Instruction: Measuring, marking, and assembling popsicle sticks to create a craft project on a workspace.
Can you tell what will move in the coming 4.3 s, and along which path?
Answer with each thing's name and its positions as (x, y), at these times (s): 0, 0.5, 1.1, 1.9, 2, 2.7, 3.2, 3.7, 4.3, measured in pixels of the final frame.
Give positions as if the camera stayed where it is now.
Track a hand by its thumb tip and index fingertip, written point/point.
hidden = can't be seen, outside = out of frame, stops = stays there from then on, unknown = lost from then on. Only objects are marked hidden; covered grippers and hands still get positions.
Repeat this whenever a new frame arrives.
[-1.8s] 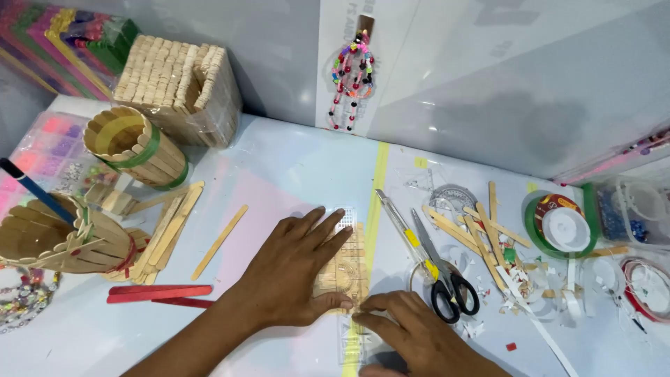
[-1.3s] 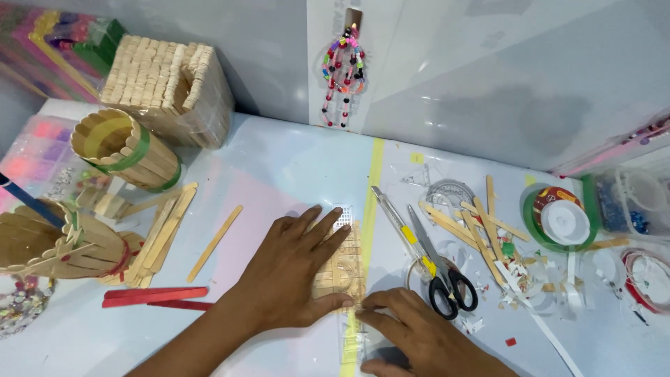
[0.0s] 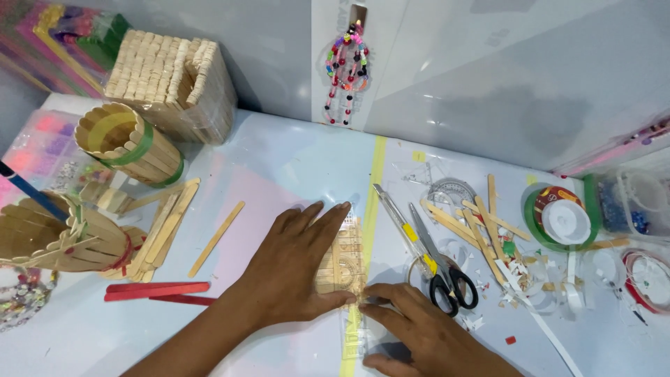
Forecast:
clear plastic ruler: (354, 282) (349, 283) (336, 285) (342, 327) (341, 327) (341, 324) (341, 325) (338, 322) (340, 318)
left hand: (355, 301)/(346, 209) (338, 220)/(340, 192) (287, 249)/(285, 230) (280, 350)/(277, 323) (281, 349)/(278, 322) (283, 348)/(279, 324) (284, 349)/(279, 322) (280, 344)/(276, 325) (348, 372)/(334, 327)
right hand: (364, 361)/(360, 308) (364, 360)/(356, 312) (373, 342)/(383, 295) (384, 340)/(370, 308) (384, 341)/(370, 307) (382, 341)/(371, 305) (380, 342)/(370, 306) (383, 336)/(372, 302) (377, 334)/(366, 300)

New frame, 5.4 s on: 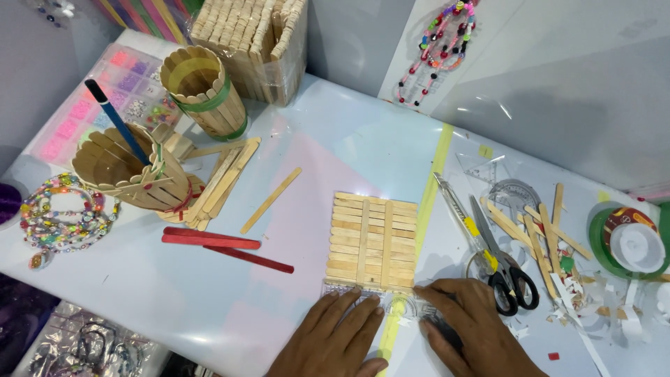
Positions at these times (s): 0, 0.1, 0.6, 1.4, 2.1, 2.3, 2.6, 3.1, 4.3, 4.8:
clear plastic ruler: (384, 302) (384, 302) (385, 303) (392, 303) (392, 304) (391, 305) (390, 305) (392, 305) (399, 303) (401, 305)
left hand: (388, 359)/(379, 311) (389, 358)/(379, 311) (389, 360)/(378, 311) (403, 369)/(386, 303) (404, 367)/(386, 303) (403, 368)/(385, 305) (403, 368)/(385, 304) (404, 369)/(386, 303) (400, 341)/(385, 305) (387, 333)/(389, 302)
right hand: (423, 326)/(418, 287) (424, 326)/(417, 287) (424, 326)/(416, 287) (423, 324)/(421, 292) (422, 326)/(420, 291) (423, 326)/(421, 291) (423, 326)/(421, 291) (423, 325)/(420, 291) (489, 247)/(485, 236) (469, 218)/(470, 205)

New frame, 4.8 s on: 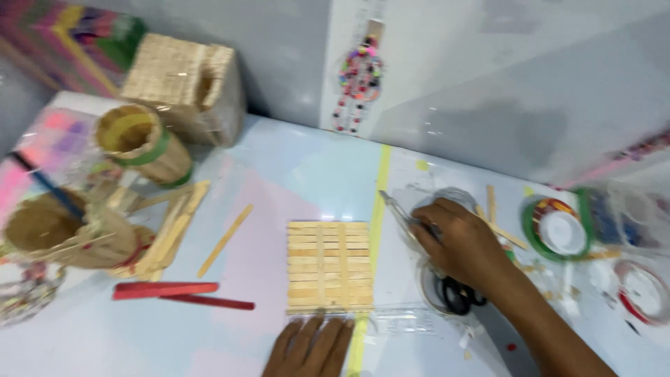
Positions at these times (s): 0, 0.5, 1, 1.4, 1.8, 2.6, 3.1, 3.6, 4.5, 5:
clear plastic ruler: (360, 322) (346, 321) (328, 324) (344, 320) (353, 318) stops
blue pencil: (54, 193) (54, 193) (57, 202) (35, 118) (304, 194) (331, 241) (354, 219) (357, 221) (334, 250) (331, 253)
left hand: (349, 352)/(349, 321) (347, 329)/(346, 327) (328, 320)/(330, 306) (341, 341)/(343, 319) (350, 342)/(348, 320) (348, 341)/(347, 317) (361, 367)/(346, 317) (362, 371)/(347, 316) stops
right hand: (414, 228)/(414, 216) (296, 252)/(292, 239) (17, 184)/(60, 157) (14, 76)/(36, 102) (306, 147)/(308, 171) (313, 260)/(312, 259) (321, 242)/(323, 249) (319, 244)/(314, 246) (299, 284)/(303, 289) (296, 286)/(298, 291)

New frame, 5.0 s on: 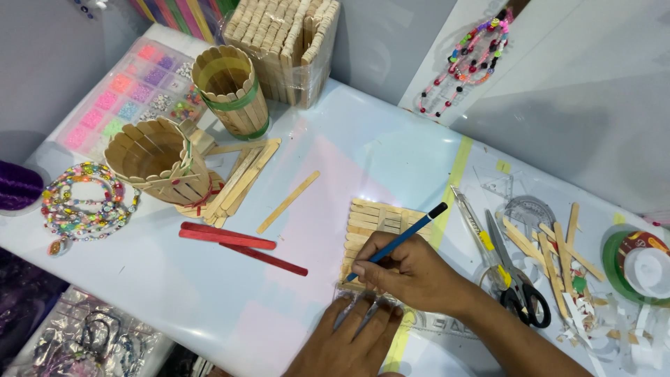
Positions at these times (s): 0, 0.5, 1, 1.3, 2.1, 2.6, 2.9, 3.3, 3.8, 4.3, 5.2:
blue pencil: (396, 243) (396, 242) (395, 243) (395, 243) (480, 247) (496, 269) stops
right hand: (356, 269)/(355, 274) (356, 269)/(357, 275) (356, 270)/(355, 273) (355, 269)/(356, 274) (431, 262)/(422, 267) (450, 288)/(446, 287) stops

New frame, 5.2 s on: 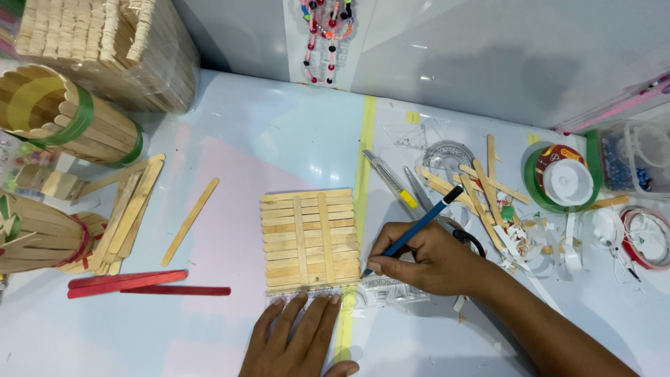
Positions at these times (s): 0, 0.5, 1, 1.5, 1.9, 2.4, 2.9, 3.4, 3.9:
clear plastic ruler: (348, 296) (347, 296) (348, 296) (348, 296) (348, 297) (356, 314) stops
blue pencil: (411, 232) (410, 232) (411, 232) (416, 229) (408, 290) (410, 309) (424, 317) stops
left hand: (359, 363)/(335, 300) (358, 363)/(335, 299) (359, 364)/(335, 299) (359, 363)/(335, 299) (357, 364)/(334, 301) (305, 304)/(298, 249) (313, 253)/(310, 180) stops
right hand: (371, 266)/(369, 264) (371, 266)/(369, 264) (372, 267)/(369, 264) (374, 264)/(375, 265) (384, 278)/(373, 259) (388, 319)/(383, 299) (399, 327)/(393, 304) stops

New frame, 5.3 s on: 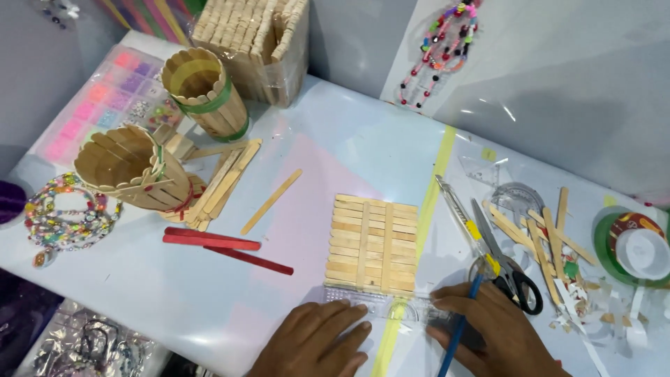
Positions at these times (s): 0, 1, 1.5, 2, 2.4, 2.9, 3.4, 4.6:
clear plastic ruler: (390, 307) (389, 307) (389, 307) (390, 307) (390, 305) (392, 306) (398, 309) (423, 317)
blue pencil: (462, 323) (464, 320) (464, 321) (460, 328) (456, 333) (459, 327) (465, 339) (505, 345)
square popsicle stick panel: (373, 244) (373, 244) (373, 244) (373, 244) (373, 244) (373, 244) (373, 244) (348, 223)
left hand: (368, 350)/(364, 329) (368, 351)/(365, 326) (367, 351)/(364, 324) (369, 351)/(365, 328) (368, 353)/(364, 326) (368, 355)/(367, 320) (386, 314)/(397, 278) (364, 253)/(377, 244)
right hand: (432, 337)/(434, 303) (431, 333)/(436, 306) (432, 333)/(437, 306) (430, 334)/(434, 307) (429, 331)/(436, 306) (429, 329)/(438, 305) (430, 335)/(439, 312) (462, 356)/(470, 325)

